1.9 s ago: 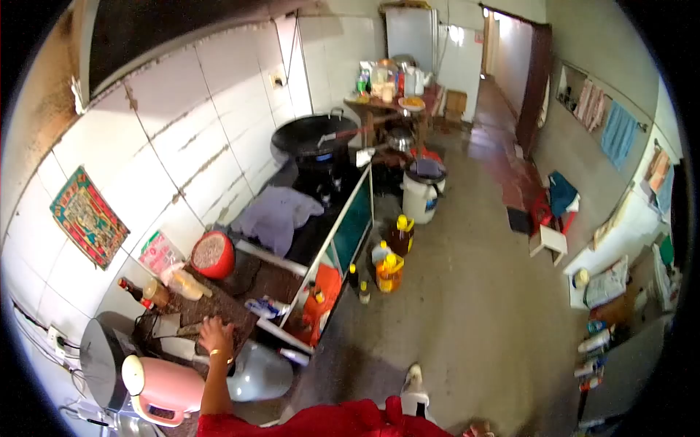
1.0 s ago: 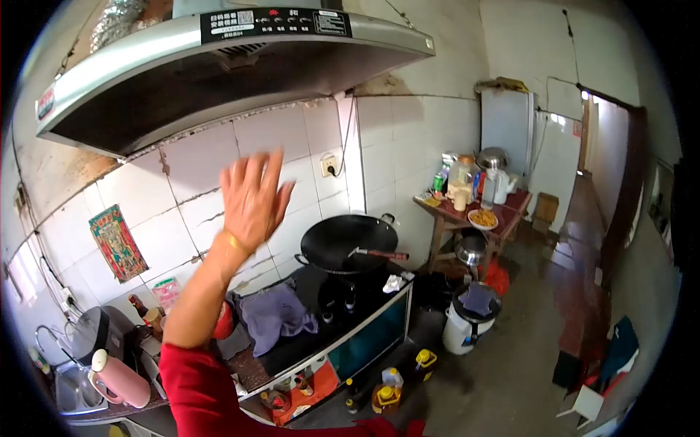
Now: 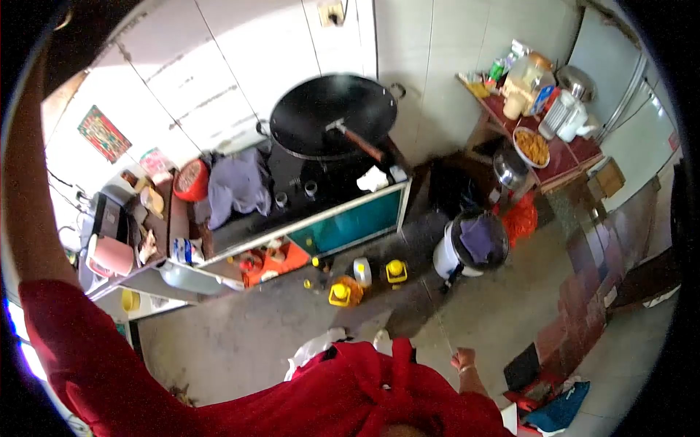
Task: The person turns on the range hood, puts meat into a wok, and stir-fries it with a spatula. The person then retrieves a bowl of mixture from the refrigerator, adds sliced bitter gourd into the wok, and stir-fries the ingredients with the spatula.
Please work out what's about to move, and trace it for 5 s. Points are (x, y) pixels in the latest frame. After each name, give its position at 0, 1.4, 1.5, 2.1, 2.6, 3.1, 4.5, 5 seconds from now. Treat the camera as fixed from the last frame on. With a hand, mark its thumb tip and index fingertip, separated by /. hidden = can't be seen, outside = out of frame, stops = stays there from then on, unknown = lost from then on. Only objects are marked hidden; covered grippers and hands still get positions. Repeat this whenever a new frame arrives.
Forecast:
large jug of golden cooking oil: (345, 292) (345, 292) (344, 292) (346, 293) (348, 292) (346, 300) (288, 233) (275, 220)
right hand: (452, 351)/(456, 354) (341, 294)/(340, 283) (338, 293)/(335, 285) (345, 292)/(340, 290) (339, 310)/(339, 305) (334, 302)/(336, 298) (288, 163)/(286, 150) (292, 145)/(294, 139)

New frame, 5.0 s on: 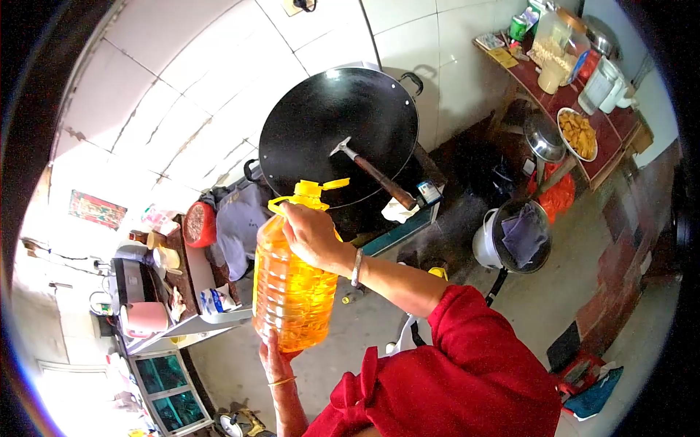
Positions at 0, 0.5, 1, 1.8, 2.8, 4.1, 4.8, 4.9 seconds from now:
large jug of golden cooking oil: (295, 280) (290, 281) (292, 278) (302, 273) (318, 302) (296, 270) stops
right hand: (287, 220)/(287, 213) (287, 219)/(287, 211) (286, 217)/(289, 212) (252, 263)/(254, 250) (288, 285)/(281, 267) (276, 212)/(285, 210) stops

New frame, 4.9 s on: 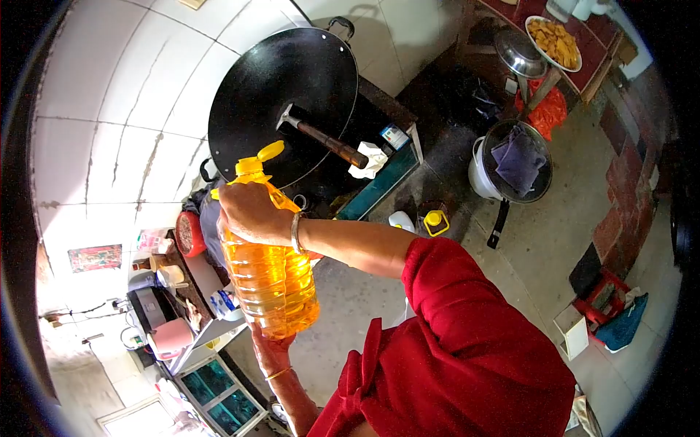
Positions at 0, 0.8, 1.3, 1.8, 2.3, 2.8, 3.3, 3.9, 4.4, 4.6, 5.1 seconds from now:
large jug of golden cooking oil: (269, 262) (272, 261) (323, 270) (374, 289) (388, 258) stops
left hand: (251, 321)/(263, 306) (250, 324)/(271, 297) (308, 307)/(333, 284) (356, 367)/(372, 362) (385, 403)/(398, 402) (387, 400)/(399, 400) (389, 397)/(400, 397) (386, 373)/(395, 371) (363, 377)/(369, 374) (355, 376)/(361, 373) (371, 381)/(376, 380)
right hand: (223, 213)/(231, 205) (218, 228)/(223, 219) (267, 288)/(264, 279) (361, 303)/(358, 297) (386, 275)/(386, 265) (393, 268)/(401, 262) (389, 276)/(383, 264) (384, 284)/(380, 277) (368, 151)/(379, 154) (338, 156)/(344, 140) (349, 151)/(347, 136)

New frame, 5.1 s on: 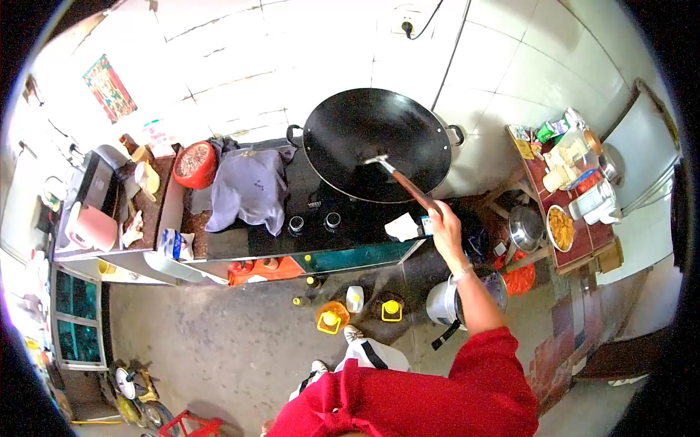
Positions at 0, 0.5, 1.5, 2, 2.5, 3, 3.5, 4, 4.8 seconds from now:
left hand: (272, 410)/(274, 411) (270, 416)/(273, 417) (203, 425)/(208, 426) (141, 393)/(144, 394) (82, 352)/(84, 352) (50, 319)/(51, 319) (37, 294)/(37, 293) (38, 273)/(40, 273) (35, 275)/(35, 276)
right hand: (432, 210)/(434, 201) (422, 233)/(429, 222) (163, 314)/(166, 313) (86, 313)/(88, 313) (70, 294)/(72, 294) (34, 264)/(35, 264) (38, 268)/(39, 264) (33, 252)/(35, 252) (41, 257)/(41, 255)

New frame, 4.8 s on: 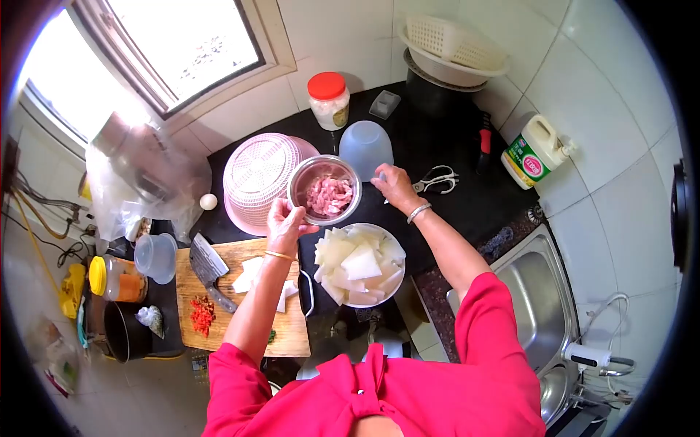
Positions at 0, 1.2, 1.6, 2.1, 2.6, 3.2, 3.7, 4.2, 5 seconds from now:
translucent plastic scoop with handle: (365, 150) outside hidden hidden hidden hidden hidden hidden hidden
small steel bowl of raw meat: (325, 190) outside outside hidden hidden hidden hidden hidden hidden
left hand: (302, 206)/(294, 207) outside outside unknown
right hand: (374, 177)/(378, 172) outside outside unknown

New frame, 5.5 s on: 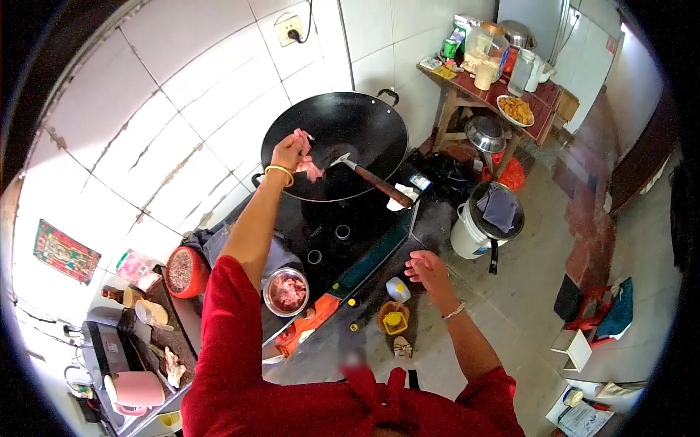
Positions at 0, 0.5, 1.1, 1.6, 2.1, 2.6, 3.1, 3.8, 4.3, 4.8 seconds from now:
metal spatula with wooden handle: (371, 178) (364, 176) (355, 187) (345, 171) (337, 187) (352, 176) (361, 172) (379, 166) (363, 157) (382, 138)
handful of raw meat slices: (306, 157) (322, 173) stops
left hand: (301, 133)/(307, 139) (299, 146)/(302, 139) (274, 253)/(275, 250) (285, 293)/(282, 284) (267, 313)/(267, 310) (272, 356)/(270, 353) (289, 290)/(288, 280) (295, 189)/(292, 179) (278, 304)/(276, 301) (297, 399)/(296, 398)
right hand: (414, 260)/(412, 256) (387, 207)/(386, 184) (391, 214)/(381, 202) (363, 191)/(354, 179) (359, 211)/(350, 202) (368, 180)/(365, 179) (378, 176)/(383, 169) (393, 148)/(396, 145) (371, 129)/(377, 136) (384, 114)/(386, 118)

